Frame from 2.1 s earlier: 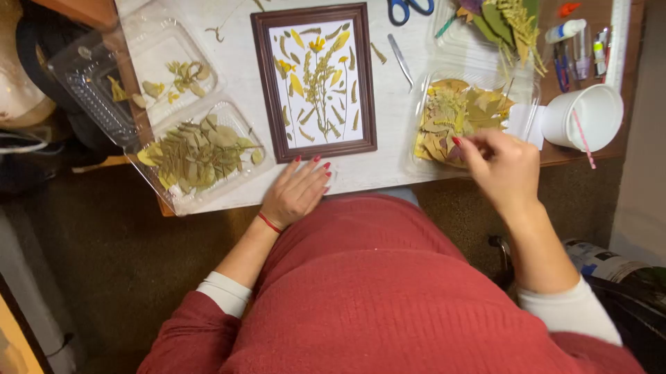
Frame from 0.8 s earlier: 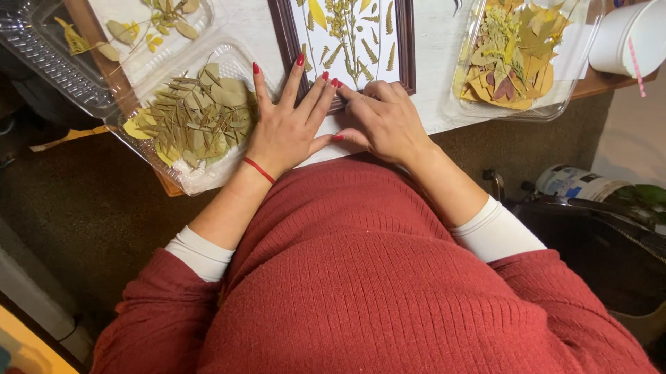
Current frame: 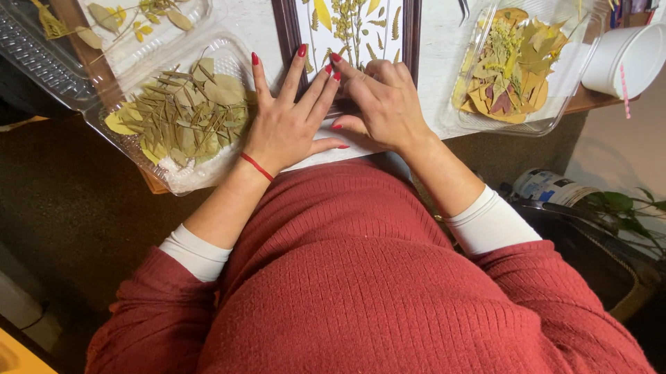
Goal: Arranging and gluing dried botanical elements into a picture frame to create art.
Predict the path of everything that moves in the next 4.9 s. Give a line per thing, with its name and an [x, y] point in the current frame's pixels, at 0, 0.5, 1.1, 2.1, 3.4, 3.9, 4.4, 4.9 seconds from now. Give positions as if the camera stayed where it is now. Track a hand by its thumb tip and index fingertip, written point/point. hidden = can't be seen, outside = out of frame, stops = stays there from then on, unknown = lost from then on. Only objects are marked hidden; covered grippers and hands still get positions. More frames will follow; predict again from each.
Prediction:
pink striped glue brush: [624, 90] [624, 90] [624, 90] [624, 90] [636, 87] [650, 75] stops
left hand: [344, 147]/[331, 79] [340, 149]/[321, 84] [336, 141]/[290, 65] [372, 111]/[365, 75] [344, 107]/[334, 83] [347, 122]/[336, 97] [345, 132]/[332, 105] [342, 138]/[328, 109]
right hand: [334, 126]/[349, 82] [336, 124]/[350, 84] [339, 124]/[346, 67] outside [641, 95]/[642, 95] [599, 14]/[601, 10] outside outside

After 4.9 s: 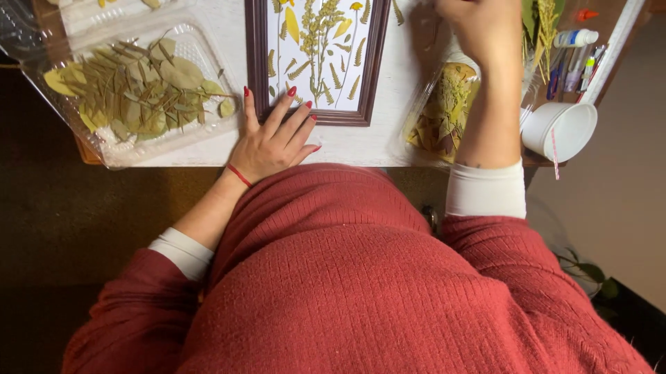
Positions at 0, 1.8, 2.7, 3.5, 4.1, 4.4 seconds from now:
left hand: [315, 147]/[308, 118] [319, 147]/[312, 116] [317, 141]/[312, 108] [318, 139]/[313, 106] [323, 141]/[322, 103] [324, 140]/[322, 100]

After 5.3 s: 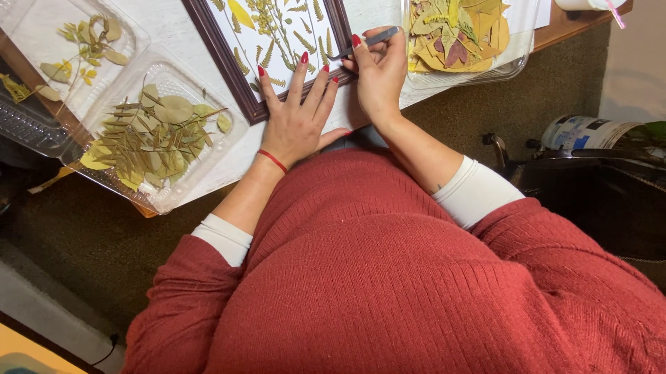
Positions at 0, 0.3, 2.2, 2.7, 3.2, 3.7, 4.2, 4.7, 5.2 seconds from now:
metal tweezers: [368, 41] [370, 41] hidden hidden outside outside [265, 8] [228, 41] [235, 28]
small dried fern piece: [329, 43] [329, 44] [339, 55] stops
small dried fern piece: outside outside outside outside outside outside [228, 79] [225, 80] [258, 76]
left hand: [348, 130]/[330, 81] [350, 132]/[330, 81] [343, 147]/[314, 96] [314, 146]/[267, 108] [314, 146]/[272, 110] [318, 133]/[260, 92] stops

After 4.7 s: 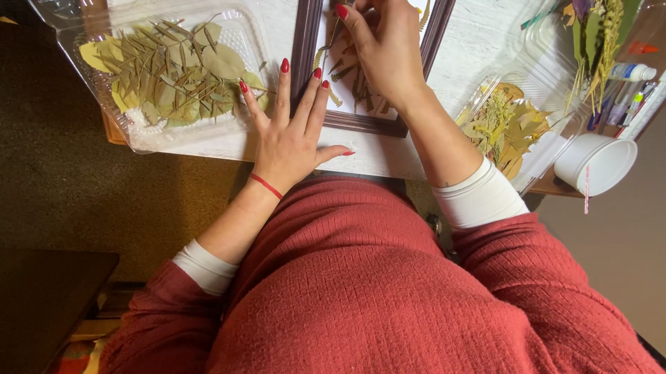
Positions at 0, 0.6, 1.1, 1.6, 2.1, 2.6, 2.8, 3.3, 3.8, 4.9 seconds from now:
metal tweezers: [338, 23] [357, 19] [365, 17] [358, 39] [351, 60] [345, 81] [341, 77] [338, 83] [340, 88] [339, 80]
small dried fern piece: [319, 55] [335, 69] stops
left hand: [350, 153]/[322, 82] [353, 153]/[322, 84] [353, 155]/[324, 85] [357, 137]/[324, 60] [329, 172]/[314, 120] stops
right hand: [344, 6]/[357, 11] outside outside unknown

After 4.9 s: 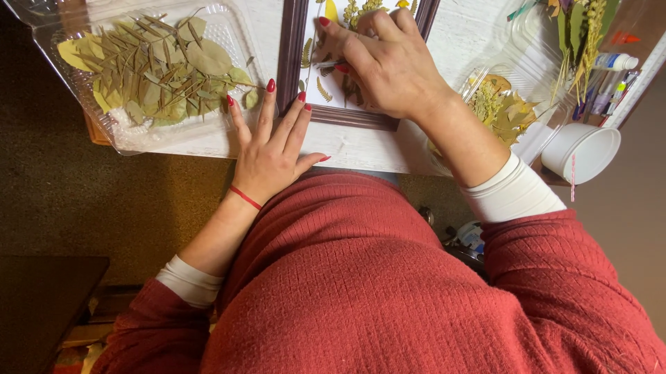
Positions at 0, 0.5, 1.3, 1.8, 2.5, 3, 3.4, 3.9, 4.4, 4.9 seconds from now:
metal tweezers: [333, 64] [323, 61] [323, 58] [342, 42] [424, 21] [479, 6] [432, 18] [449, 16] [499, 5] outside
left hand: [325, 157]/[305, 106] [328, 159]/[305, 107] [332, 165]/[310, 106] [332, 165]/[311, 106] [343, 107]/[331, 20] [359, 99]/[346, 13] [358, 113]/[354, 32] [367, 110]/[358, 18] [365, 101]/[359, 0] [334, 124]/[326, 72]
right hand: [348, 76]/[332, 27] [343, 70]/[328, 29] [340, 64]/[323, 26] [360, 50]/[348, 16] [491, 15]/[491, 21] [462, 20]/[459, 20] [413, 35]/[417, 12] [429, 37]/[439, 35] [468, 23]/[469, 26] outside

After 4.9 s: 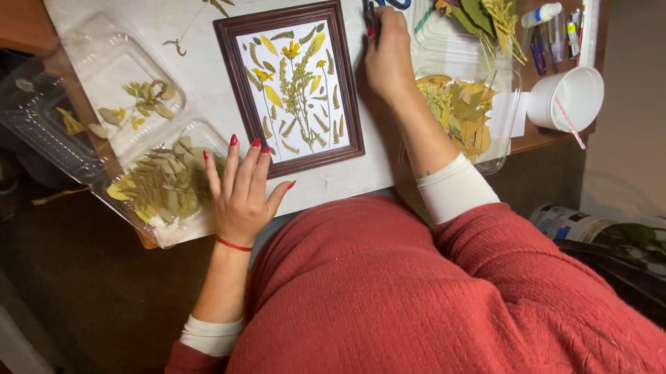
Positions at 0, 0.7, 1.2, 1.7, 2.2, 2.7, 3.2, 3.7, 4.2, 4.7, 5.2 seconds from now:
metal tweezers: [371, 17] [375, 22] [375, 26] [367, 23] [381, 23] [359, 36] stops
pink striped glue brush: [568, 123] [568, 123] [568, 123] [568, 123] [568, 123] [568, 123] [566, 97] [598, 101] [626, 144] [509, 97] [392, 143]
left hand: [291, 180]/[265, 149] [288, 177]/[268, 149] [280, 175]/[259, 147] [307, 172]/[285, 133] [322, 155]/[306, 123] [369, 133]/[377, 116] [444, 139]/[463, 119] [440, 146]/[456, 130] [400, 165]/[412, 152] [314, 178]/[316, 169] [330, 177]/[319, 124]
right hand: [377, 28]/[378, 11] [377, 31]/[386, 22] [377, 36]/[386, 31] [367, 35]/[379, 32] [380, 38]/[397, 24] outside [570, 116]/[588, 117] [596, 98]/[593, 92] [635, 112]/[625, 102] [482, 102]/[497, 89] [362, 150]/[383, 142]

